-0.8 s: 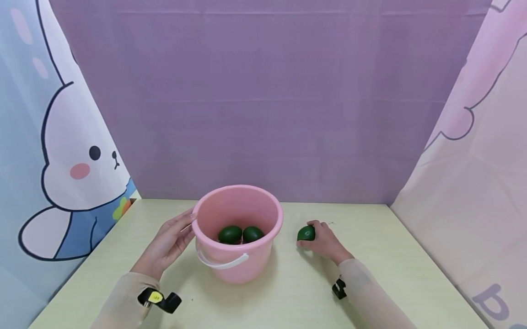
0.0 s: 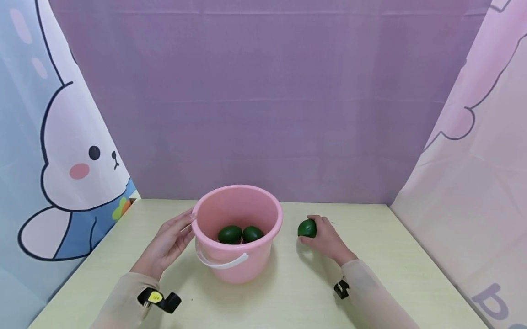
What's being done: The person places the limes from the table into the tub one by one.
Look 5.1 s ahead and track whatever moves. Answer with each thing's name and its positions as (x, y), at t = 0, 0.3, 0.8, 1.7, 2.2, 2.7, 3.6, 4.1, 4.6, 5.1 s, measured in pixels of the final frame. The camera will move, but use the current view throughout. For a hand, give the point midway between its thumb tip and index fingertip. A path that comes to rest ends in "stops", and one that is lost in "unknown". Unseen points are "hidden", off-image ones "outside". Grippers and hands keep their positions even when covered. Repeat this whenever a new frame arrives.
green lime: (307, 229) (307, 227) (306, 222) (304, 216) (301, 215) (300, 209) (295, 202) (287, 201) (279, 202) (271, 202)
right hand: (302, 227) (302, 224) (301, 220) (298, 215) (296, 213) (294, 208) (289, 201) (281, 201) (273, 202) (265, 202)

